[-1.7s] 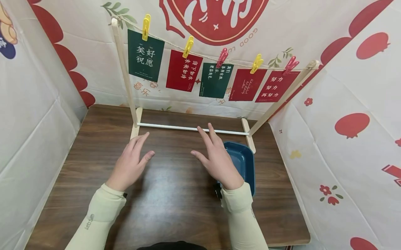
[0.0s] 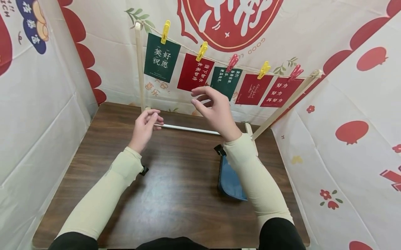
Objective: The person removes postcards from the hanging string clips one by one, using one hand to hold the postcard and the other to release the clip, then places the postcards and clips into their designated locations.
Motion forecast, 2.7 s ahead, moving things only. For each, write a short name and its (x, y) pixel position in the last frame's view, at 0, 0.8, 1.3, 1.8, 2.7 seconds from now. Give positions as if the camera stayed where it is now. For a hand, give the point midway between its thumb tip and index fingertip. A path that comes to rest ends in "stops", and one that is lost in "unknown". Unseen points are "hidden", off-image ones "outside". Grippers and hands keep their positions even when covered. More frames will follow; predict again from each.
green postcard with four large white characters: (161, 58) (161, 58) (161, 58) (159, 63) (157, 70)
left hand: (164, 112) (172, 97) (168, 79) (167, 80) (163, 92)
right hand: (198, 97) (189, 69) (177, 25) (170, 26) (176, 20)

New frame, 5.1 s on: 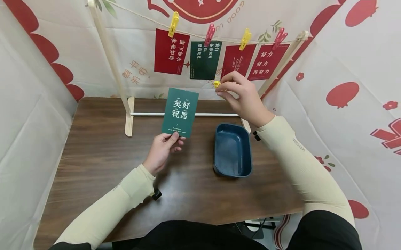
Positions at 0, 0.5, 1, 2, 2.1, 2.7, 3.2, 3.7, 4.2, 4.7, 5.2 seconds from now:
green postcard with four large white characters: (180, 112) (180, 137) (180, 146) stops
yellow plastic clothespin: (217, 84) (219, 125) (221, 132) hidden hidden hidden hidden hidden hidden hidden hidden
left hand: (186, 134) (186, 155) (188, 160) (188, 161) (189, 160) (188, 162) (188, 162) (189, 163) (190, 164) stops
right hand: (222, 93) (227, 129) (230, 136) (229, 139) stops

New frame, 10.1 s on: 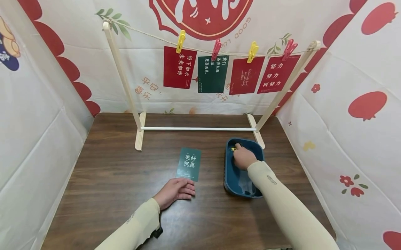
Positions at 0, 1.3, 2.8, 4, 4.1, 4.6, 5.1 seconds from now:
red postcard with two lines of white characters: (179, 68) (179, 68) (177, 73) (177, 85) (177, 87) (185, 99) (189, 123)
yellow plastic clothespin: (180, 42) (180, 42) (185, 42) (197, 38) (203, 38) (213, 52) (218, 83)
left hand: (198, 183) (170, 125) (169, 87) (171, 100) (170, 102) (180, 115) (184, 136)
right hand: (242, 158) (208, 117) (185, 33) (197, 38) (203, 38) (213, 52) (223, 86)

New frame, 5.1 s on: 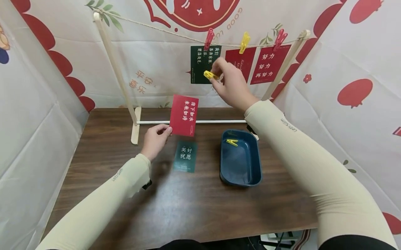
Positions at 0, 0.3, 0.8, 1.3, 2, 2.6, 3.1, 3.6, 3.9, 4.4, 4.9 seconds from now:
red postcard with two lines of white characters: (184, 115) (185, 129) (186, 145) (185, 152) stops
yellow plastic clothespin: (211, 76) (219, 96) (231, 130) (228, 145) (227, 145) (227, 145) (232, 147) (233, 148) (233, 148) (233, 145) (232, 150)
left hand: (179, 129) (179, 141) (180, 156) (181, 161) (179, 166) stops
right hand: (216, 77) (224, 102) (236, 134) (235, 149) (237, 152) stops

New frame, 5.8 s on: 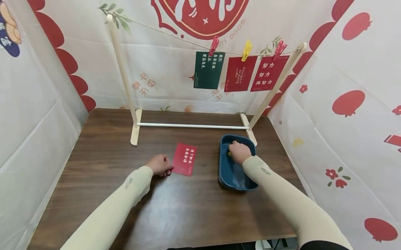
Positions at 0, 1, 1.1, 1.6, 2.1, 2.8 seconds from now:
left hand: (177, 167) (175, 155) (176, 152) (173, 128) (167, 117) (189, 95)
right hand: (238, 151) (232, 143) (230, 142) (229, 117) (221, 97) (227, 47)

